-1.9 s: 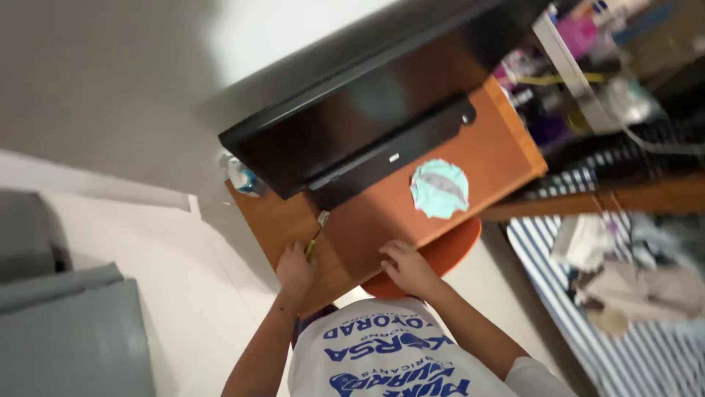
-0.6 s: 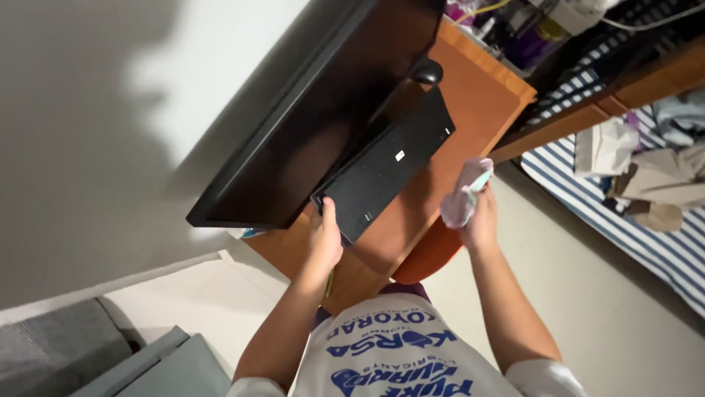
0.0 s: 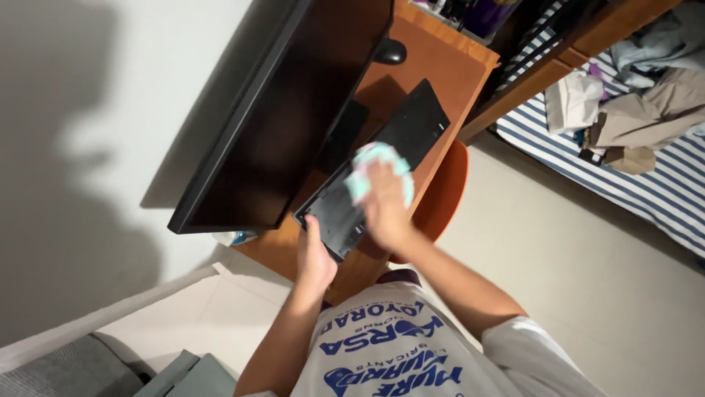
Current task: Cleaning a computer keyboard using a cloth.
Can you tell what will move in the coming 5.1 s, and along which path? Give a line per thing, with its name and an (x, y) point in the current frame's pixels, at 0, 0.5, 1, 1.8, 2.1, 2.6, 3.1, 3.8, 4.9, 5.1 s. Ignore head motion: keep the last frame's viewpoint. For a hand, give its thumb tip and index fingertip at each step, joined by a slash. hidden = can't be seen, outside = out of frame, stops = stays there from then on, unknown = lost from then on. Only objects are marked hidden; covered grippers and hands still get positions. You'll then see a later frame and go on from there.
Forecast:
black computer keyboard: (374, 169) (380, 168) (366, 197) (369, 193) (366, 190) (378, 196) (381, 198) (366, 214) (359, 211) (357, 209)
mint green and pink cloth: (379, 174) (349, 192) (450, 133) (452, 112) (473, 129) (455, 99) (434, 161) (441, 141) (405, 153) (415, 189)
left hand: (307, 217)/(322, 203) (300, 219)/(314, 208) (277, 239)/(296, 228) (288, 245)/(305, 234) (286, 253)/(302, 237) (377, 204)/(380, 182) (373, 208)/(375, 198) (362, 221)/(360, 216) (354, 217)/(356, 206) (350, 217)/(352, 205)
right hand: (372, 196)/(373, 164) (343, 222)/(335, 188) (455, 106)/(445, 121) (457, 122)/(469, 104) (465, 131)/(477, 112) (461, 106)/(466, 87) (431, 160)/(442, 136) (414, 162)/(429, 149) (400, 172)/(410, 143) (429, 173)/(424, 152)

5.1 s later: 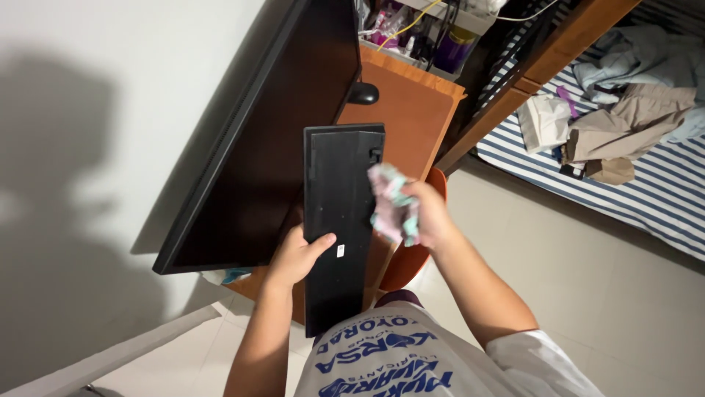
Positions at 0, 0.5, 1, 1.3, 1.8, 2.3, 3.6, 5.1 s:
black computer keyboard: (339, 228) (342, 231) (349, 235) (350, 237) (358, 235) (356, 236) (367, 236) (401, 137)
mint green and pink cloth: (393, 204) (384, 202) (386, 183) (396, 176) (378, 145) (364, 146) (370, 192) (429, 241)
left hand: (332, 237)/(335, 225) (334, 243)/(338, 232) (340, 245)/(344, 236) (343, 248)/(347, 237) (354, 244)/(355, 225) (352, 245)/(352, 227) (316, 207)/(345, 194) (401, 202)/(422, 216)
right hand: (404, 188)/(397, 169) (390, 218)/(379, 187) (385, 200)/(386, 166) (403, 185)/(405, 170) (364, 164)/(357, 132) (342, 172)/(334, 150) (349, 233)/(332, 212) (407, 262)/(412, 236)

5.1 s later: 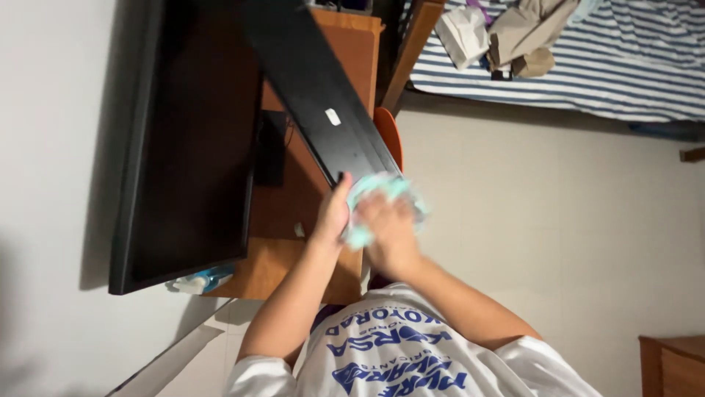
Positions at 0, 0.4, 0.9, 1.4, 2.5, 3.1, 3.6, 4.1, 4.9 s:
black computer keyboard: (324, 110) (307, 131) (300, 147) (287, 144) (284, 156) (276, 172) (293, 166) (335, 175) (336, 182)
mint green and pink cloth: (382, 206) (418, 207) (404, 228) (405, 246) (404, 234) (404, 229) (390, 260) (382, 187) (378, 169)
left hand: (347, 176)/(373, 182) (340, 193)/(343, 181) (330, 211)/(329, 199) (319, 211)/(319, 197) (327, 228)/(327, 210) (292, 212)/(300, 199) (292, 204)/(312, 202) (330, 213)/(335, 205) (329, 221)/(331, 215)
right hand: (369, 233)/(364, 207) (419, 208)/(413, 190) (402, 236)/(385, 214) (403, 252)/(395, 238) (394, 226)/(385, 210) (403, 210)/(391, 207) (386, 241)/(367, 216) (377, 168)/(366, 145) (375, 151)/(375, 134)

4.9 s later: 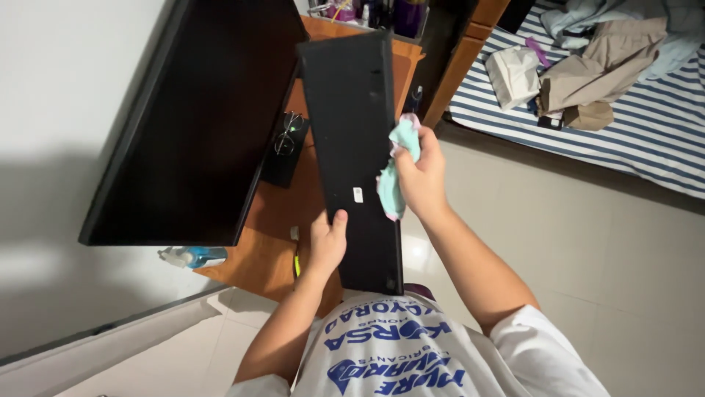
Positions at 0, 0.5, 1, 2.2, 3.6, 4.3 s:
black computer keyboard: (357, 176) (357, 187) (366, 186) (366, 196) (339, 206) (343, 206)
mint green and pink cloth: (398, 165) (411, 92) (395, 128) (419, 126) (367, 158) (405, 143)
left hand: (343, 210)/(346, 207) (336, 224)/(333, 220) (350, 234)/(337, 230) (340, 258)/(335, 247) (340, 225)/(332, 214) (339, 230)/(332, 216)
right hand: (398, 148)/(401, 133) (412, 72)/(416, 56) (409, 113)/(410, 86) (425, 114)/(425, 99) (376, 168)/(367, 147) (377, 162)/(361, 144)

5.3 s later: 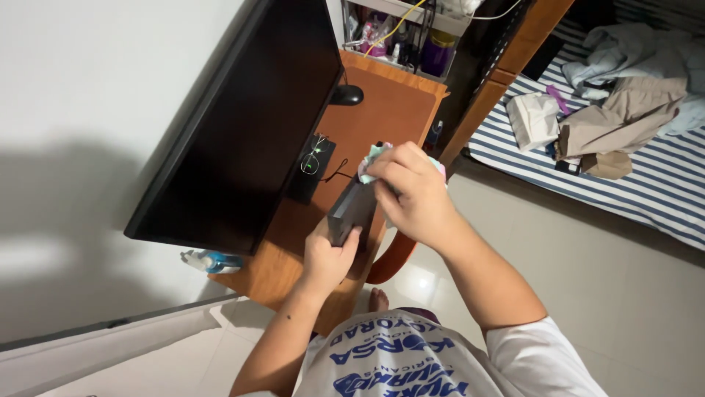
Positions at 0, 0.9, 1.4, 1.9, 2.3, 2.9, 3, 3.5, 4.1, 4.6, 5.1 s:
black computer keyboard: (355, 215) (340, 265) (350, 256) (359, 247) (357, 246) (377, 203) (379, 199) (378, 197) (333, 226) (358, 223) (370, 186)
mint green and pink cloth: (388, 162) (406, 167) (413, 198) (423, 204) (397, 208) (366, 226) (363, 224) (337, 224) (359, 210) (387, 239) (403, 214)
left hand: (358, 228)/(351, 217) (361, 226)/(347, 222) (375, 223)/(366, 216) (340, 275)/(331, 258) (317, 288)/(309, 280) (325, 252)/(317, 248) (327, 252)/(318, 248) (330, 250)/(319, 248) (340, 254)/(336, 241) (303, 226)/(355, 225) (348, 238)/(353, 204)
right hand: (377, 182)/(370, 172) (368, 189)/(359, 185) (369, 210)/(359, 203) (399, 195)/(389, 192) (395, 202)/(387, 194) (344, 237)/(333, 231) (348, 230)/(339, 224) (333, 229)/(327, 216) (363, 185)/(352, 179) (385, 246)/(377, 232) (419, 189)/(409, 184)

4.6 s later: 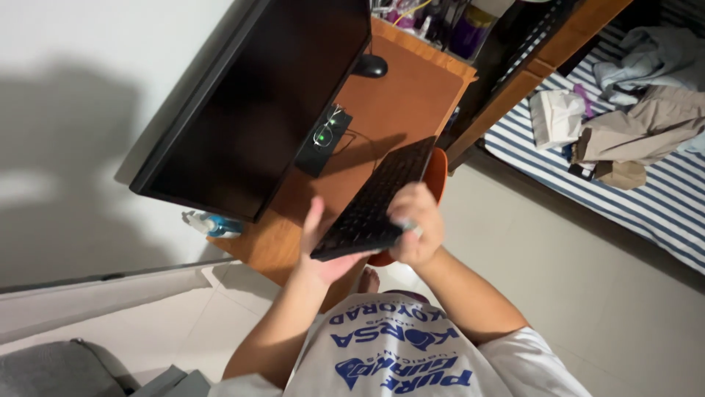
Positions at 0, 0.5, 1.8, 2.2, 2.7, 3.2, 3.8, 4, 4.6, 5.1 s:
black computer keyboard: (377, 204) (388, 167) (383, 137) (389, 163) (386, 171) (394, 186) (384, 191) stops
mint green and pink cloth: (408, 225) (422, 201) (406, 206) (405, 170) (380, 172) (434, 64) (398, 148) (412, 94) (437, 94) (481, 97)
left hand: (317, 201)/(371, 206) (359, 218)/(366, 184) (354, 194)/(366, 185) (377, 226)/(378, 208) (367, 235)/(369, 201) (362, 258)/(368, 218) (365, 226)/(367, 184) (372, 231)/(376, 190) (364, 222)/(365, 197) (355, 229)/(358, 213)
right hand: (406, 231)/(396, 216) (444, 177)/(432, 170) (374, 209)/(377, 169) (393, 175)/(397, 144) (365, 188)/(359, 156) (440, 55)/(442, 54) (374, 164)/(370, 131) (405, 110)/(412, 75) (424, 111)/(432, 84) (486, 109)/(494, 86)

